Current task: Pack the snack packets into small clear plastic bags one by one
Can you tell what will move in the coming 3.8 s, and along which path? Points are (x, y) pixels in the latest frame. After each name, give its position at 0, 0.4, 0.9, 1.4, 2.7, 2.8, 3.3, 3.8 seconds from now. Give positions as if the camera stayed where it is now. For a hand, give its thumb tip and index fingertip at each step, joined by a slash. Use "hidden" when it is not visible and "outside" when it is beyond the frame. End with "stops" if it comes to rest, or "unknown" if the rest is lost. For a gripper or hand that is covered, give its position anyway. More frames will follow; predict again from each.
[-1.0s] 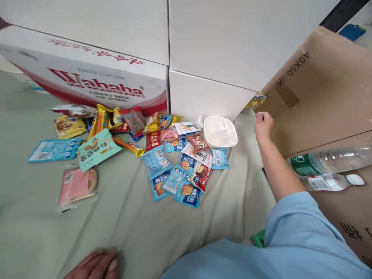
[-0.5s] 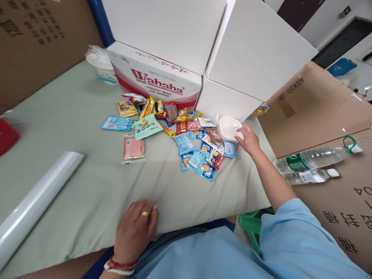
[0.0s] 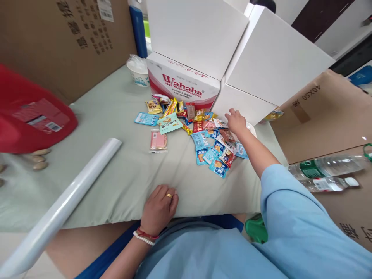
clear plastic bag: (225, 125) (222, 131) (190, 174) (178, 180) (185, 177) (184, 177) (170, 178) (187, 174)
left hand: (176, 191)/(176, 198) (173, 188)/(174, 188) (178, 179)/(173, 180) (163, 182)/(159, 181) (149, 183)/(145, 184) (151, 186)/(144, 187) (127, 196)/(114, 192) (179, 175)/(183, 163)
right hand: (230, 120)/(227, 119) (222, 129)/(222, 131) (202, 163)/(204, 165) (188, 176)/(188, 167) (219, 182)/(212, 183) (219, 170)/(216, 166) (203, 164)/(201, 158) (210, 165)/(208, 156)

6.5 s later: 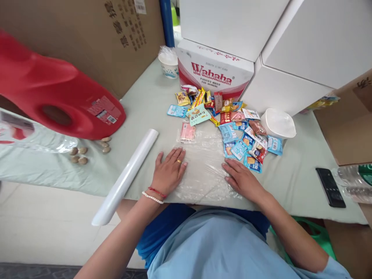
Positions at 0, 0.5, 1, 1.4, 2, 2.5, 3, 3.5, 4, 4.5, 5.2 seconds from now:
white paper cup with blue print: (170, 67) (170, 67) (159, 67) (200, 115) (282, 166) (282, 170) (276, 169) (299, 166) (281, 174) (281, 174) (274, 173)
wad of thin plastic bags: (167, 56) (167, 56) (158, 54) (204, 106) (292, 160) (289, 168) (284, 166) (295, 162) (314, 156) (303, 138) (291, 119)
right hand: (227, 178)/(222, 167) (171, 92)/(173, 94) (163, 67)/(158, 69) (210, 122)/(206, 126) (295, 181)/(286, 177) (293, 177)/(286, 164) (282, 171)/(275, 166) (306, 169)/(299, 163) (321, 165)/(313, 145) unknown

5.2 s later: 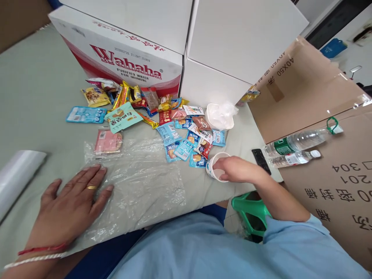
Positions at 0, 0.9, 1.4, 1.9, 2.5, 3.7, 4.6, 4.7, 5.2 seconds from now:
white paper cup with blue print: (218, 167) (225, 173) (225, 173) (225, 173) (225, 173) hidden hidden hidden hidden
wad of thin plastic bags: (222, 114) (218, 116) (214, 114) (215, 113) (221, 117) stops
left hand: (108, 187)/(105, 169) (107, 187)/(104, 170) (107, 187)/(104, 170) (107, 187)/(104, 170) (106, 188)/(106, 168) (107, 190)/(107, 166) (105, 195)/(108, 174) (106, 196)/(109, 174) (106, 199)/(106, 175)
right hand: (221, 173)/(215, 170) (229, 114)/(227, 114) (216, 116)/(214, 117) (213, 120)/(212, 119) (236, 164)/(228, 156) (250, 131)/(248, 131) (181, 203)/(171, 189) (186, 206)/(177, 192) (180, 138)/(183, 134)

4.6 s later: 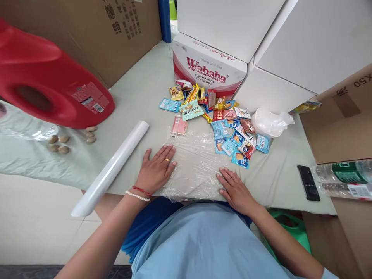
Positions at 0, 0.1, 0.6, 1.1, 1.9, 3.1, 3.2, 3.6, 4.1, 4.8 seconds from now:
clear plastic bag: (195, 167) (195, 167) (195, 167) (195, 167) (195, 167) (195, 167) (195, 167) (195, 167) (192, 165) (188, 153)
light blue snack packet: (221, 129) (221, 129) (221, 129) (230, 122) (199, 163) hidden hidden hidden hidden hidden
light blue snack packet: (230, 146) (230, 146) (230, 146) (230, 146) (231, 147) (198, 161) stops
left hand: (175, 162)/(177, 148) (176, 164)/(178, 149) (175, 166)/(176, 149) (176, 167)/(176, 149) (179, 178)/(177, 152) (178, 185)/(178, 154) (178, 185)/(178, 154) (178, 184)/(178, 154) (165, 178)/(172, 159) (160, 163)/(159, 161)
right hand: (220, 190)/(215, 175) (224, 195)/(219, 179) (230, 134)/(231, 132) (228, 133)/(230, 117) (233, 150)/(226, 138) (194, 156)/(192, 152) (194, 156)/(193, 152) (197, 173)/(195, 151) (218, 179)/(213, 177) (214, 156)/(214, 158)

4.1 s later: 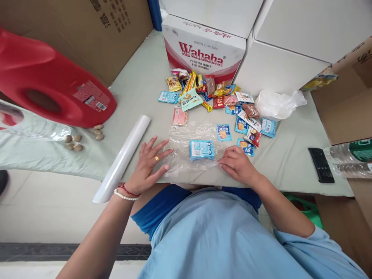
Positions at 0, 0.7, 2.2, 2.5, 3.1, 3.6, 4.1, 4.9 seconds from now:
clear plastic bag: (195, 153) (191, 142) (189, 144) (186, 145) (190, 143) (202, 146) stops
left hand: (169, 167)/(174, 148) (162, 153)/(162, 151) (175, 152)/(172, 153) (161, 139)/(160, 140) (197, 154)/(202, 149) (201, 149)/(201, 137) (190, 146)/(190, 146) (194, 144)/(192, 133)
right hand: (220, 165)/(216, 163) (216, 143)/(216, 145) (205, 146)/(202, 149) (201, 145)/(199, 148) (207, 147)/(205, 148) (212, 148)/(213, 149) (205, 142)/(203, 144) (205, 147)/(207, 149)

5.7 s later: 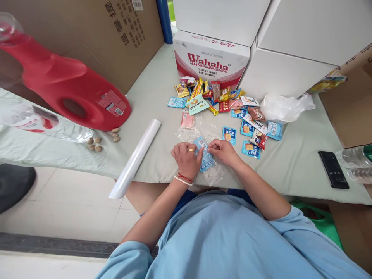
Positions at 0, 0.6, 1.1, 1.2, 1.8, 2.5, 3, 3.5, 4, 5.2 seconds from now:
clear plastic bag: (208, 155) (209, 154) (208, 155) (209, 155) (210, 150) (211, 150) (204, 150) (189, 140) (190, 138) (208, 154)
light blue snack packet: (204, 154) (206, 151) (206, 148) (206, 148) (204, 147) (206, 146) (200, 145) (193, 144) (195, 144) (201, 146)
left hand: (202, 147)/(196, 149) (197, 141)/(197, 142) (201, 151)/(206, 146) (201, 151)/(205, 146) (203, 149)/(204, 145) (204, 151)/(204, 146) (203, 152)/(204, 150) (177, 135)/(177, 136) (191, 140)/(189, 138) (205, 155)/(210, 153)
right hand: (207, 151)/(208, 150) (203, 140)/(206, 141) (202, 129)/(205, 138) (198, 131)/(205, 139) (195, 120)/(197, 123) (216, 132)/(219, 131) (200, 139)/(200, 141) (192, 154)/(188, 147) (196, 157)/(187, 154) (219, 160)/(221, 160)

